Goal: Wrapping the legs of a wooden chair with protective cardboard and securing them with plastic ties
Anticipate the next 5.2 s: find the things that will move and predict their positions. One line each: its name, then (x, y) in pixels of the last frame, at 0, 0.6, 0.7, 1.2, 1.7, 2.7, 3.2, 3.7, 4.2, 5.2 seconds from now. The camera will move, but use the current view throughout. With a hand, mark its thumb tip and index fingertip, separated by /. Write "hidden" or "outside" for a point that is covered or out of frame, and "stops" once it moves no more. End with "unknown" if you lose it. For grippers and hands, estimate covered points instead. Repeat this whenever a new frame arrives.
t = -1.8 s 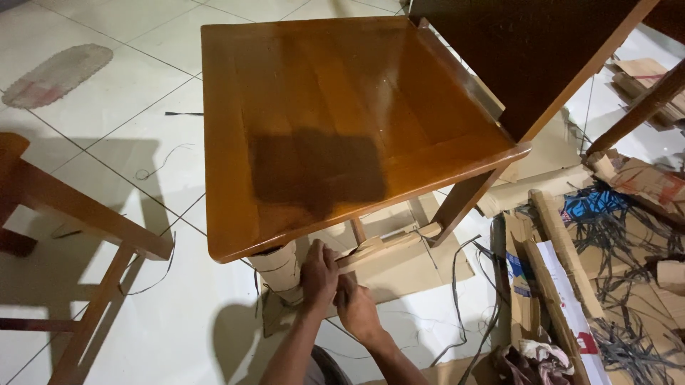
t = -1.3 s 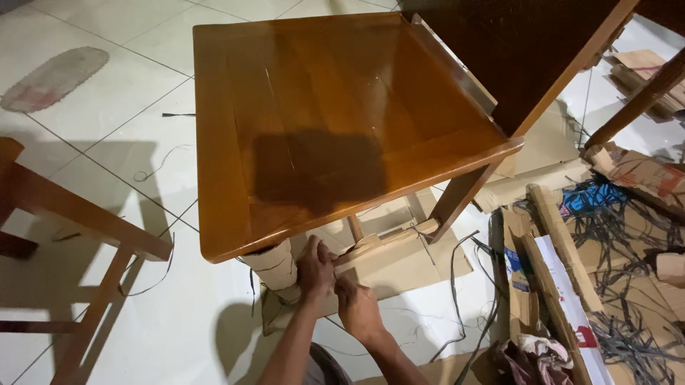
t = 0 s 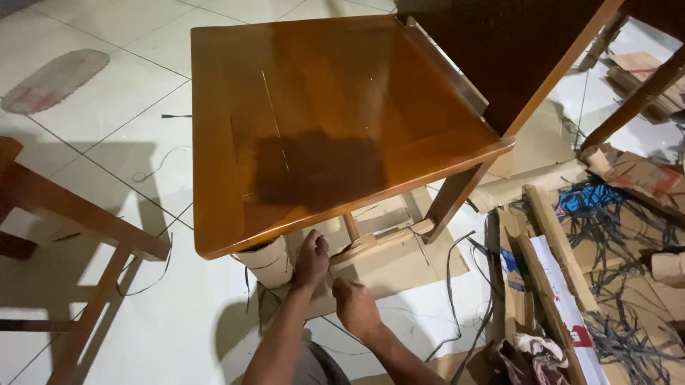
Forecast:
left hand: (320, 241)/(320, 248) (325, 270)/(324, 257) (325, 270)/(324, 265) (323, 262)/(325, 267) (326, 262)/(324, 269) (324, 266)/(327, 261) stops
right hand: (343, 291)/(340, 298) (343, 296)/(333, 297) (343, 294)/(334, 297) (342, 295)/(333, 297) (339, 286)/(339, 284) (332, 277)/(327, 270) (330, 267)/(326, 267) stops

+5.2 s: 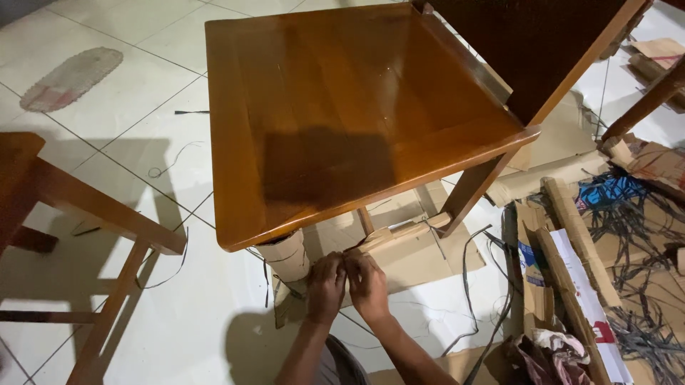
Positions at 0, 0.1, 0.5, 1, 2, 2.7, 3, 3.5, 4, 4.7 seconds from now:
wooden chair: (370, 117) (370, 117) (370, 117) (370, 117) (370, 117) (370, 117) (370, 117) (370, 117) (371, 103) (354, 92)
black plastic tie: (345, 260) (344, 258) (348, 267) (346, 270) hidden (350, 233) stops
left hand: (342, 266)/(342, 256) (342, 265)/(342, 256) (343, 263)/(341, 255) (342, 261)/(343, 258) (371, 290)/(374, 270) (321, 298)/(293, 283) (332, 301)/(307, 282) (383, 304)/(376, 280) (334, 294)/(295, 275) (348, 238)/(345, 222)
right hand: (350, 265)/(345, 262) (349, 266)/(344, 262) (356, 277)/(355, 277) (355, 291)/(355, 295) (422, 369)/(421, 369) (437, 357)/(434, 376) (426, 341)/(424, 362) (459, 270)/(454, 289) (484, 180)/(503, 163) (448, 179)/(457, 170)

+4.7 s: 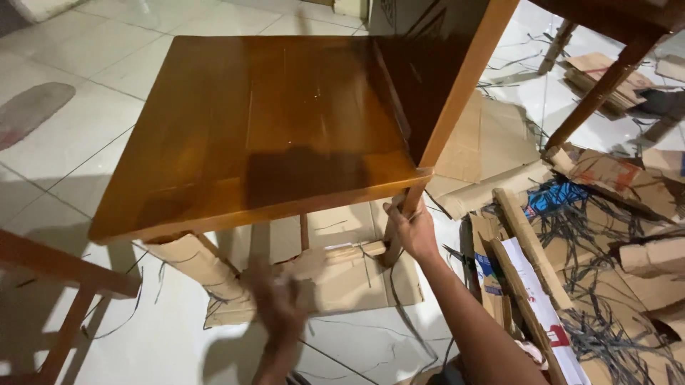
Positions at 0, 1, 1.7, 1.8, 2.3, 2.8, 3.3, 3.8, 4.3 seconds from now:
wooden chair: (294, 128) (310, 137) stops
left hand: (291, 276)/(287, 260) (335, 252)/(325, 268) (425, 303)/(432, 293) (462, 336)/(470, 327) outside (500, 368)/(507, 375) (455, 378)/(448, 374) (426, 374)/(421, 370) (429, 369)/(431, 359)
right hand: (389, 207)/(398, 197) (428, 308)/(428, 293) outside outside outside outside outside outside outside

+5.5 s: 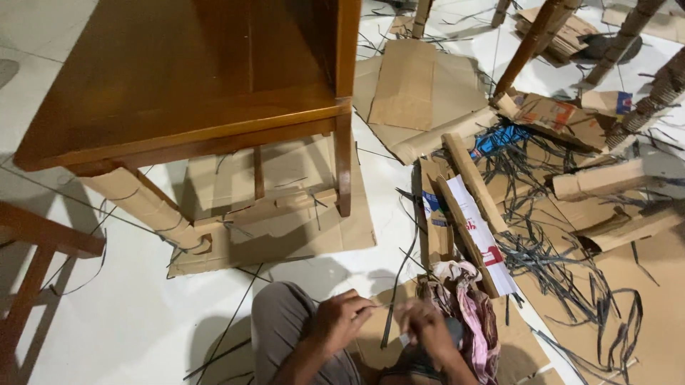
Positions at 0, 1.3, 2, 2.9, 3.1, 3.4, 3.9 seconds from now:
black plastic tie: (383, 307) (307, 229) (280, 245) (276, 235) (274, 216) (272, 214) (278, 225)
left hand: (370, 310)/(372, 306) (278, 213)/(275, 199) (272, 203)/(274, 203) (268, 205)/(268, 198) (266, 207)/(268, 197) (270, 203)/(269, 201) (276, 198)/(271, 205)
right hand: (413, 302)/(402, 320) (311, 246)/(309, 249) (284, 215)/(285, 215) (282, 207)/(284, 204) (283, 199)/(278, 197) (279, 198)/(273, 207) (280, 208)/(286, 224)

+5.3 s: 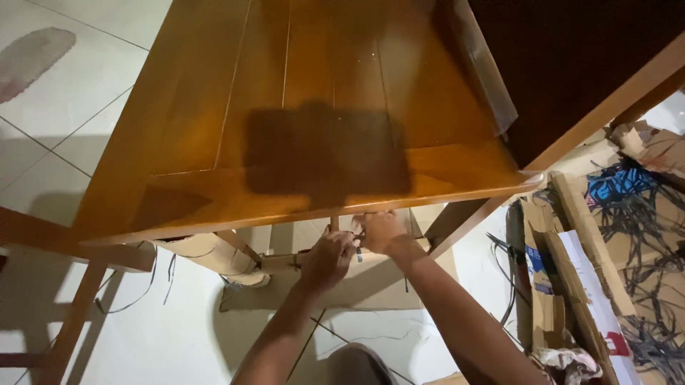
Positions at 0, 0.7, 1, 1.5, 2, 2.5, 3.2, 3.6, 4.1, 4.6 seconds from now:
black plastic tie: (358, 244) (358, 247) (357, 253) (357, 257) (357, 261) (356, 264) (357, 256) stops
left hand: (357, 244)/(351, 250) (351, 243)/(350, 237) (352, 242)/(350, 240) (353, 238)/(352, 248) (363, 259)/(360, 244) (359, 257)/(360, 250) (350, 260)/(357, 236) (349, 255)/(354, 236) (350, 253)/(354, 247) (354, 253)/(347, 251)
right hand: (358, 242)/(362, 233) (366, 271)/(368, 270) (354, 265)/(352, 276) (360, 279)/(352, 280) (362, 288)/(352, 279) (360, 289)/(355, 284) (363, 263)/(358, 257) (359, 263)/(359, 266) (364, 255)/(359, 265) (364, 253)/(358, 262)

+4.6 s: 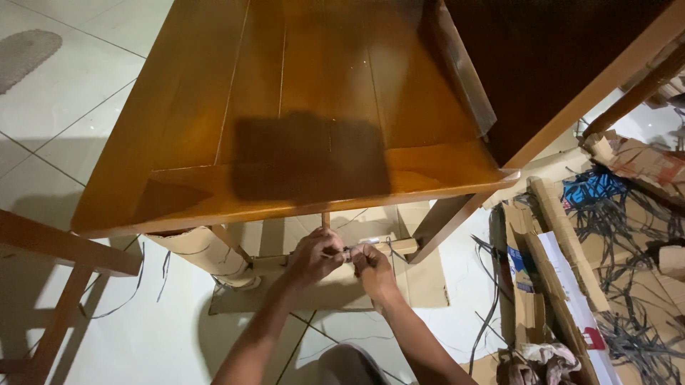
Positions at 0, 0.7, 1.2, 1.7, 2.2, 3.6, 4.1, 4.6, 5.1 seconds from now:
left hand: (347, 252)/(340, 250) (332, 235)/(330, 238) (334, 234)/(332, 240) (340, 240)/(335, 247) (346, 252)/(348, 249) (341, 248)/(344, 250) (341, 250)/(342, 249) (341, 253)/(347, 250) (336, 243)/(340, 247)
right hand: (357, 252)/(351, 260) (358, 280)/(353, 283) (354, 284)/(346, 280) (344, 262)/(340, 257) (356, 254)/(354, 261) (351, 255)/(354, 267) (351, 259)/(347, 258) (350, 257)/(349, 260) (352, 258)/(359, 268)

